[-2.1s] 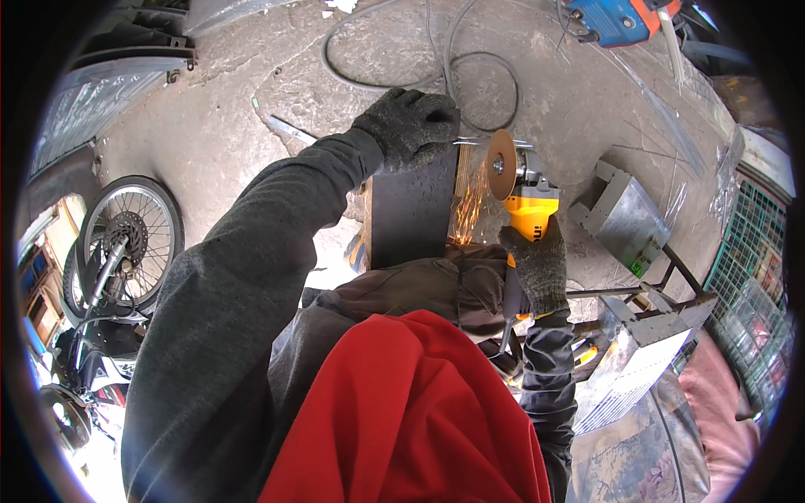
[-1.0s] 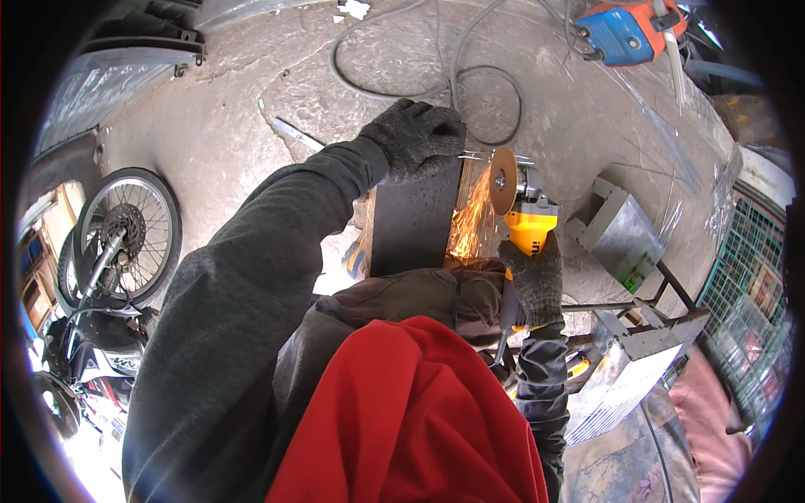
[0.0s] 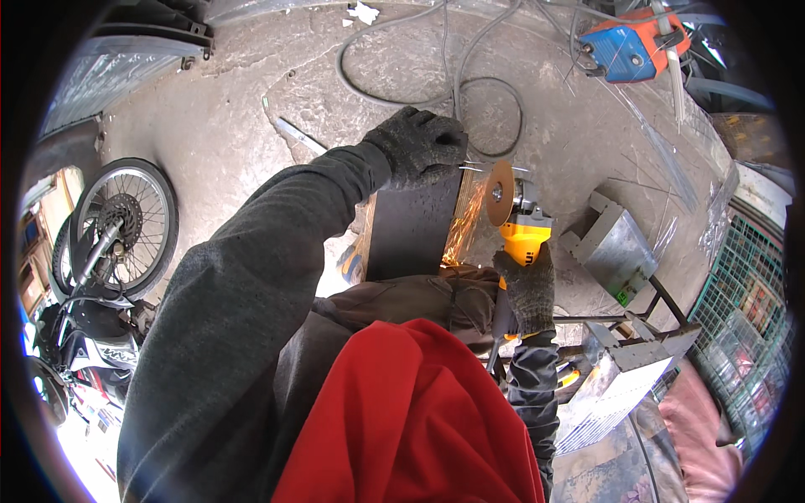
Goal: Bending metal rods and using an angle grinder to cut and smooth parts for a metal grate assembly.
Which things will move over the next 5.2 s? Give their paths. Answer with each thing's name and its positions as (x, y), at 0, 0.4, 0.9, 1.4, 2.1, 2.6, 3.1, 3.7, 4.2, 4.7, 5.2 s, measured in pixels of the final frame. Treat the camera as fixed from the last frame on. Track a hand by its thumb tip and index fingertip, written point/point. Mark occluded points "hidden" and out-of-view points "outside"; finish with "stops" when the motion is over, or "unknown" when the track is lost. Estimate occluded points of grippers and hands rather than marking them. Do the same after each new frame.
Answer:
yellow and black angle grinder: (523, 249) (522, 247) (524, 246) (523, 243) (524, 241) (535, 242) (527, 253) (519, 236) (523, 222) (533, 241) (533, 225)
U-shaped bent metal rod: (464, 165) (464, 166) (465, 166) (463, 165) (464, 166) (465, 166) (461, 151) (435, 228) (445, 224) (421, 198) (461, 119)
left hand: (445, 171)/(458, 157) (445, 173)/(456, 159) (444, 174)/(458, 159) (444, 173)/(456, 158) (445, 173)/(458, 156) (448, 173)/(462, 151) (444, 164)/(463, 146) (439, 258)/(441, 245) (446, 252)/(453, 241) (432, 243)/(432, 215) (474, 135)/(456, 128)
right hand: (501, 255)/(517, 244) (498, 255)/(518, 241) (501, 254)/(520, 240) (499, 251)/(516, 239) (501, 248)/(519, 237) (519, 240)/(529, 230) (541, 248)/(527, 227) (540, 229)/(522, 219) (547, 215)/(543, 202) (554, 244)/(538, 230) (552, 221)/(529, 212)

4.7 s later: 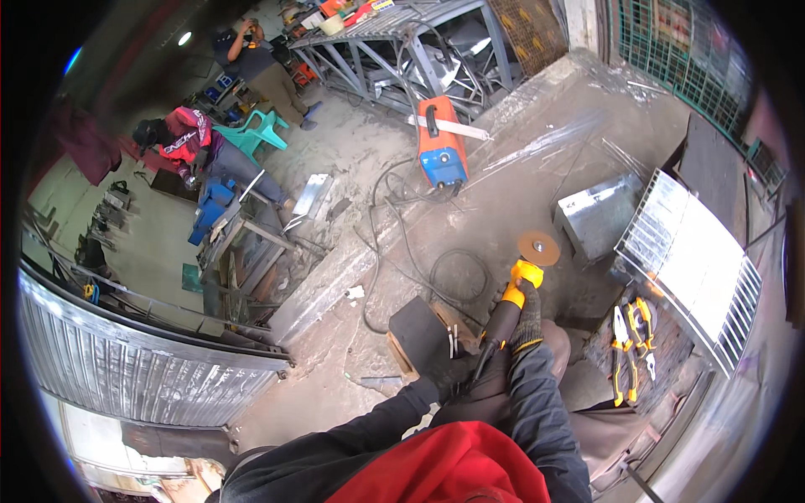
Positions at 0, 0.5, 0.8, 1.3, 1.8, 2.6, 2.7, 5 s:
yellow and black angle grinder: (513, 296) (509, 289) (520, 257) (515, 262) (527, 289) (514, 273) stops
U-shaped bent metal rod: (453, 348) (430, 294) (443, 302) (456, 327) (455, 328) hidden hidden (583, 107)
steel box with wire grate top: (689, 267) (689, 267) (689, 267) (689, 267) (689, 267) (689, 267) (689, 267) (709, 208)
left hand: (482, 364)/(474, 352) (441, 293)/(436, 300) (444, 305)/(437, 315) (444, 339)/(439, 346) (423, 345)/(419, 348) (441, 285)/(439, 282) (427, 275)/(431, 283) (630, 63)/(620, 142)
right hand: (520, 281)/(510, 289) (512, 275)/(501, 288) (517, 250)/(513, 261) (516, 261)/(510, 272) (518, 299)/(532, 294) (508, 292)/(513, 288) (551, 341)/(556, 326) unknown

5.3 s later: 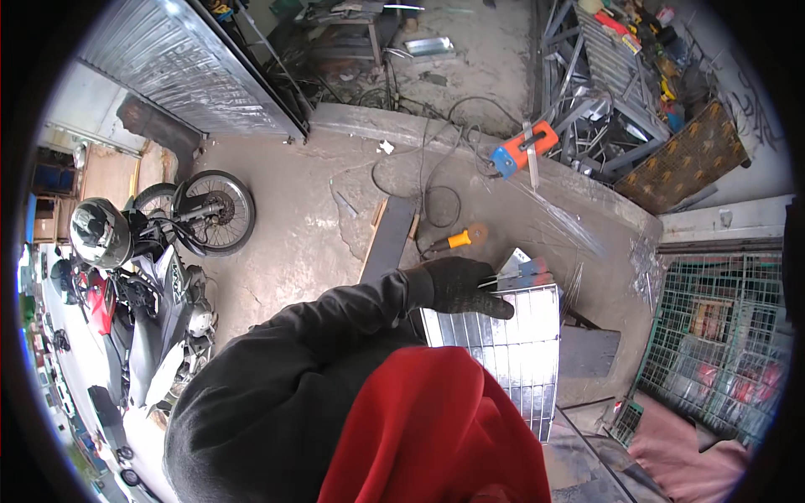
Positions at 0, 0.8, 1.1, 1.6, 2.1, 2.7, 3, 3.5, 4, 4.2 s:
U-shaped bent metal rod: (487, 282) (388, 196) (263, 125) (205, 124) hidden hidden hidden hidden hidden hidden
steel box with wire grate top: (499, 346) (450, 275) (346, 158) (263, 117) (280, 60) outside outside (501, 32) (529, 17) (553, 23)
left hand: (505, 317)/(482, 296) (405, 219)/(399, 213) (263, 129)/(280, 140) (202, 125)/(215, 131) (209, 68)/(222, 73) outside outside (499, 4)/(499, 15) outside/(523, 2) outside/(549, 4)
right hand: (568, 406)/(561, 396) (531, 347)/(526, 334) (450, 227)/(457, 197) (324, 89)/(336, 96) (334, 43)/(359, 44) (461, 10)/(459, 22) (493, 7)/(492, 23) (512, 52)/(503, 63) (544, 40)/(544, 48) (573, 52)/(570, 60)

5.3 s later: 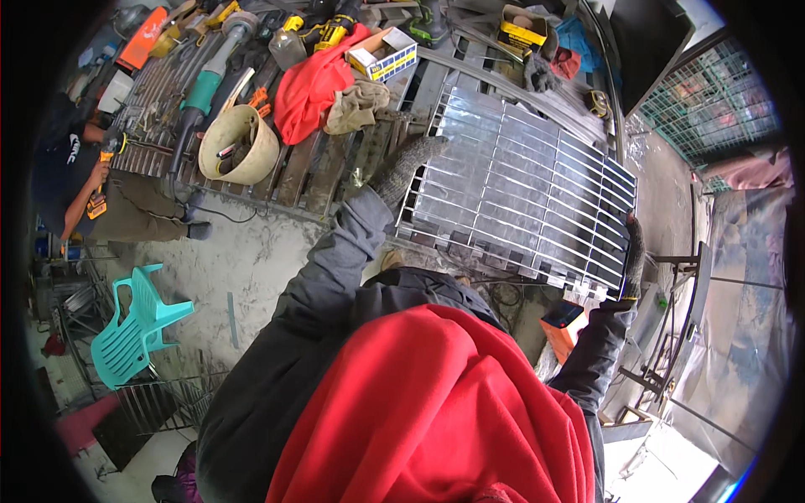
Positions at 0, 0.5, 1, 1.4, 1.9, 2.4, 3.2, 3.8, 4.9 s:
U-shaped bent metal rod: hidden hidden hidden (533, 217) (546, 277) (525, 320) (534, 343) (528, 335) (510, 323)
left hand: (428, 151)/(443, 144) (401, 156)/(417, 146) (396, 145)/(403, 136) (540, 169)/(564, 199) (560, 313)/(573, 296) (530, 333)/(546, 312) (543, 344)/(561, 337) (534, 345)/(552, 339) (502, 309)/(522, 283)
right hand: (632, 219)/(612, 212) (632, 226)/(613, 217) (632, 237)/(629, 222) (601, 286)/(585, 261) (533, 329)/(524, 312) (495, 359)/(494, 349) (509, 366)/(497, 364) (505, 358)/(488, 363) (485, 345)/(493, 338)

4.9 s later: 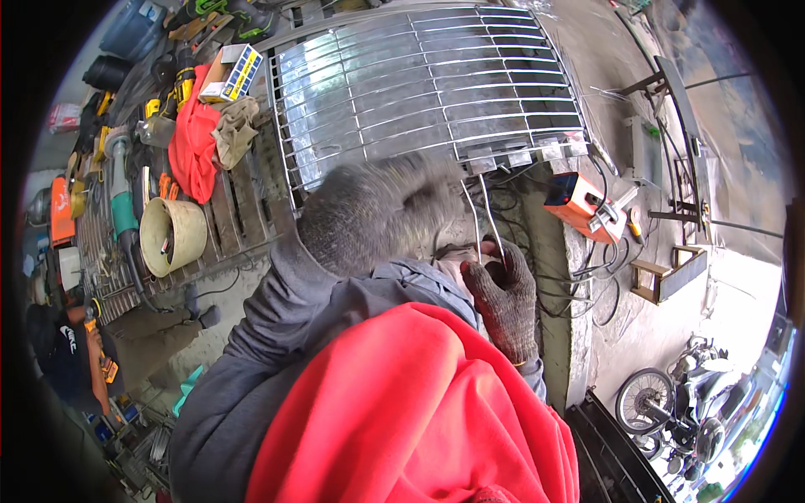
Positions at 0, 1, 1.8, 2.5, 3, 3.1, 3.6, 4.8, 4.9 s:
U-shaped bent metal rod: (484, 228) (464, 189) (453, 200) (466, 207) stops
left hand: (446, 221)/(454, 180) (437, 175)/(425, 119) (475, 214)/(475, 203) (465, 198)/(485, 184) (441, 181)/(481, 208) (438, 182)/(480, 205) (442, 186)/(478, 197) (437, 192)/(484, 211) (436, 194)/(483, 212)
right hand: (470, 266)/(477, 253) (451, 224)/(449, 216) (461, 270)/(448, 227) (499, 251)/(491, 252) (505, 262)/(493, 255) (509, 265)/(501, 261) (512, 259)/(509, 262) (511, 215)/(504, 216) (511, 216)/(503, 216)

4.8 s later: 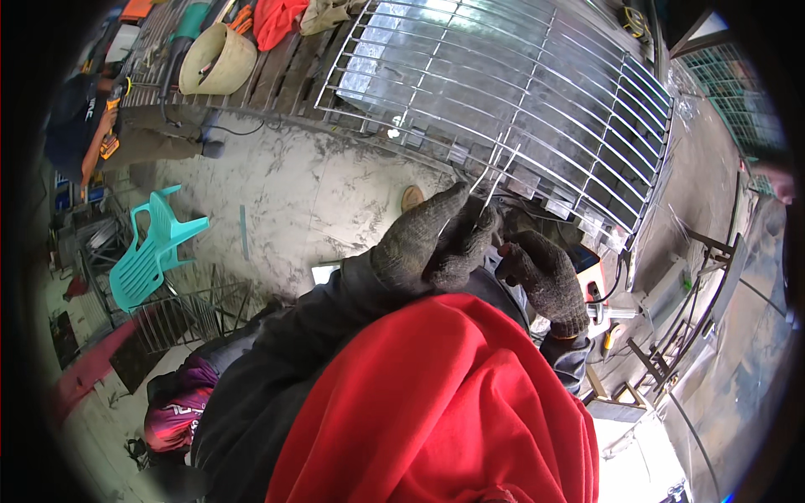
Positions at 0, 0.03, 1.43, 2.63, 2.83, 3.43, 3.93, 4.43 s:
U-shaped bent metal rod: (474, 206) (474, 207) (475, 204) (485, 189) (483, 190) (483, 198) stops
left hand: (460, 180)/(487, 229) (457, 180)/(487, 229) (491, 208)/(508, 213) (502, 197)/(515, 199) (500, 196)/(512, 200) (475, 172)/(509, 215) (466, 172)/(494, 220) (463, 170)/(494, 222)
right hand: (512, 250)/(507, 245) (511, 251)/(506, 245) (582, 225)/(552, 217) (584, 219)/(553, 213) stops

